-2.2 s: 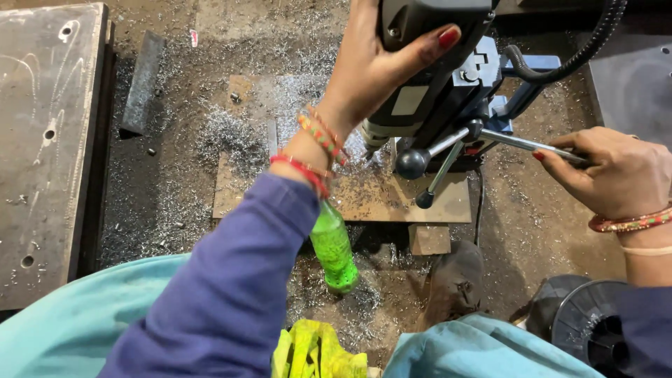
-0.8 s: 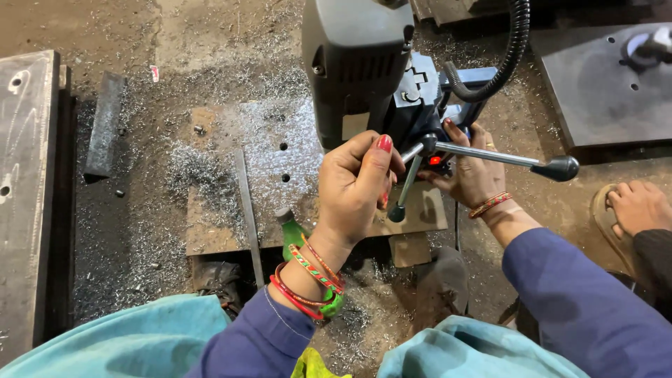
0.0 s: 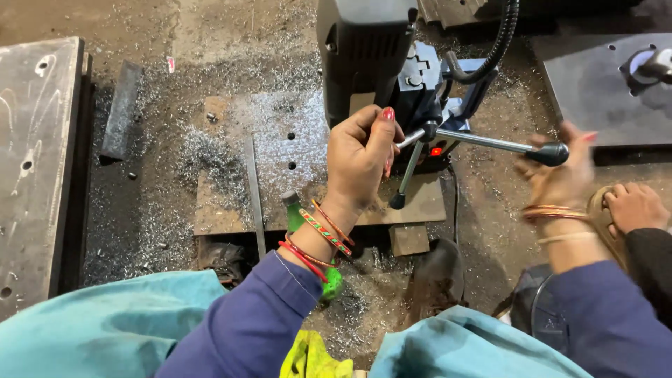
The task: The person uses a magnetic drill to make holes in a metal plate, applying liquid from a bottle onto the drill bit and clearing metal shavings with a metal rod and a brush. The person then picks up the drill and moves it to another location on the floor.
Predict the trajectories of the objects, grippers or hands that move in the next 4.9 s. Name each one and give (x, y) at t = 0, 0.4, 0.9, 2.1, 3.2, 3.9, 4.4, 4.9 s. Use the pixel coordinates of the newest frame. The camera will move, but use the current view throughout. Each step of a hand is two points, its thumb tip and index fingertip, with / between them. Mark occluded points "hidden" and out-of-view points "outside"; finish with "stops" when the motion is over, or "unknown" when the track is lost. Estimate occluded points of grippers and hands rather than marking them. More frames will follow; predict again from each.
magnetic drill with feed handle: (404, 89) (404, 90) (403, 91) (399, 71) (401, 91) stops
left hand: (388, 113)/(396, 142) (372, 137)/(375, 131) (363, 152)/(368, 160) (459, 132)/(451, 133) (387, 156)/(370, 167) stops
right hand: (586, 135)/(560, 124) (522, 117)/(533, 133) (517, 109)/(538, 128) (511, 141)/(506, 162) (530, 128)/(543, 138) (526, 126)/(540, 135) stops

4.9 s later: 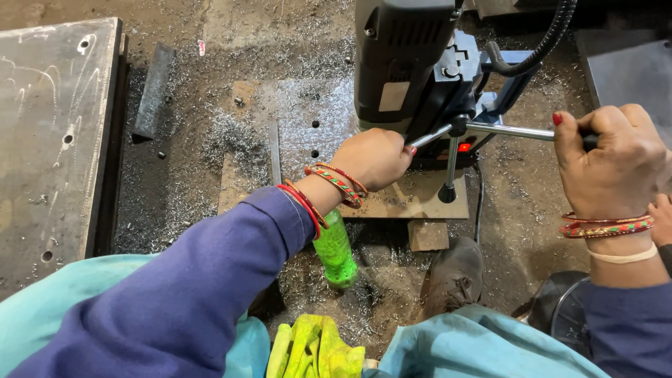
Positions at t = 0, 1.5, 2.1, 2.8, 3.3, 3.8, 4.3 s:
right hand: (567, 131)/(583, 141) (599, 184)/(601, 156) (534, 132)/(531, 131) (534, 131)/(535, 134) (532, 132)/(538, 133) (532, 147)/(553, 121) (339, 278)/(354, 247)

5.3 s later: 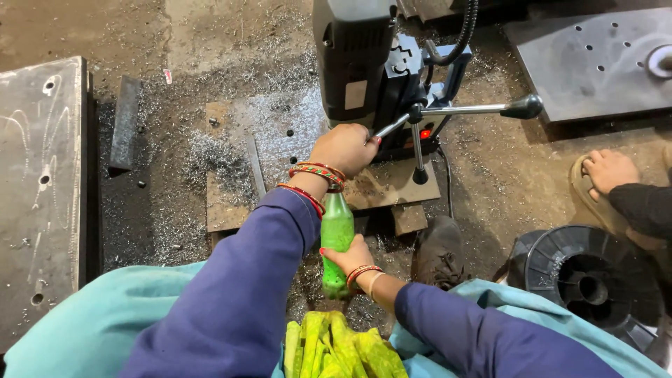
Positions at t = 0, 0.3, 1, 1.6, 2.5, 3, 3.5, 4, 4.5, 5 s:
green plastic bottle: (337, 237) (334, 242) (331, 244) (333, 235) (339, 241) (342, 247) stops
right hand: (322, 251)/(347, 242) (320, 243)/(336, 244) (561, 186)/(563, 164) (586, 173)/(584, 162) (587, 181)/(584, 161) (583, 169)/(580, 162) (574, 178)/(569, 158) (572, 179)/(571, 154) (542, 52)/(529, 41) (518, 79)/(508, 87)

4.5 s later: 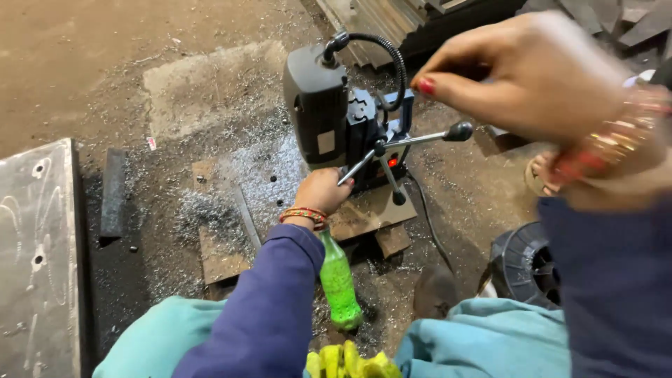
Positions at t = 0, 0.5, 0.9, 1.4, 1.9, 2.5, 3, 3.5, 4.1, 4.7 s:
right hand: (453, 100)/(445, 92) (456, 112)/(450, 118) (456, 115)/(451, 117) (457, 119)/(452, 121) (446, 124)/(439, 125) stops

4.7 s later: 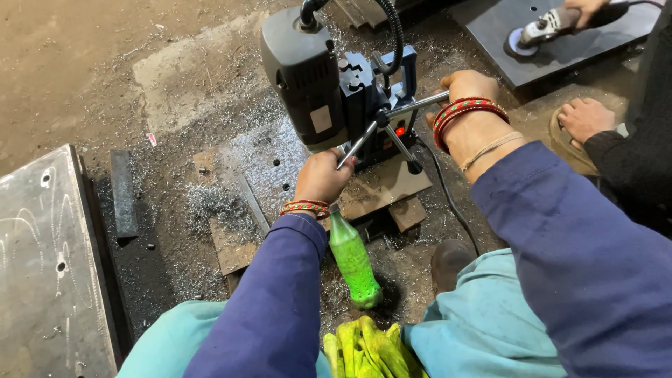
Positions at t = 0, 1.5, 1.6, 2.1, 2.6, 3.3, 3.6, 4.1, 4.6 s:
right hand: (454, 79)/(446, 87) (453, 78)/(449, 82) (454, 80)/(449, 81) (452, 79)/(449, 80) (448, 79)/(458, 77) stops

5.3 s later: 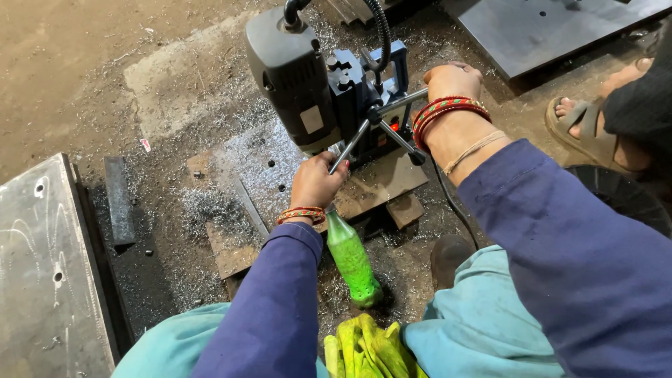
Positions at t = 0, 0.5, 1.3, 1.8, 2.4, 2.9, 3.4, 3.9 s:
magnetic drill with feed handle: (339, 93) (339, 93) (344, 101) (352, 99) (355, 101) stops
green plastic bottle: (350, 258) (350, 258) (350, 258) (358, 256) (358, 256) (364, 258) stops
left hand: (345, 163)/(340, 167) (345, 164)/(340, 169) (337, 164)/(324, 164) (379, 273)/(346, 283) (378, 271)/(348, 273) (381, 268)/(351, 269) stops
right hand: (429, 79)/(453, 67) (428, 78)/(451, 66) (464, 71)/(444, 70) (469, 63)/(450, 69) (459, 62)/(446, 70) (454, 61)/(444, 69) (449, 64)/(444, 71) (447, 64)/(446, 72)

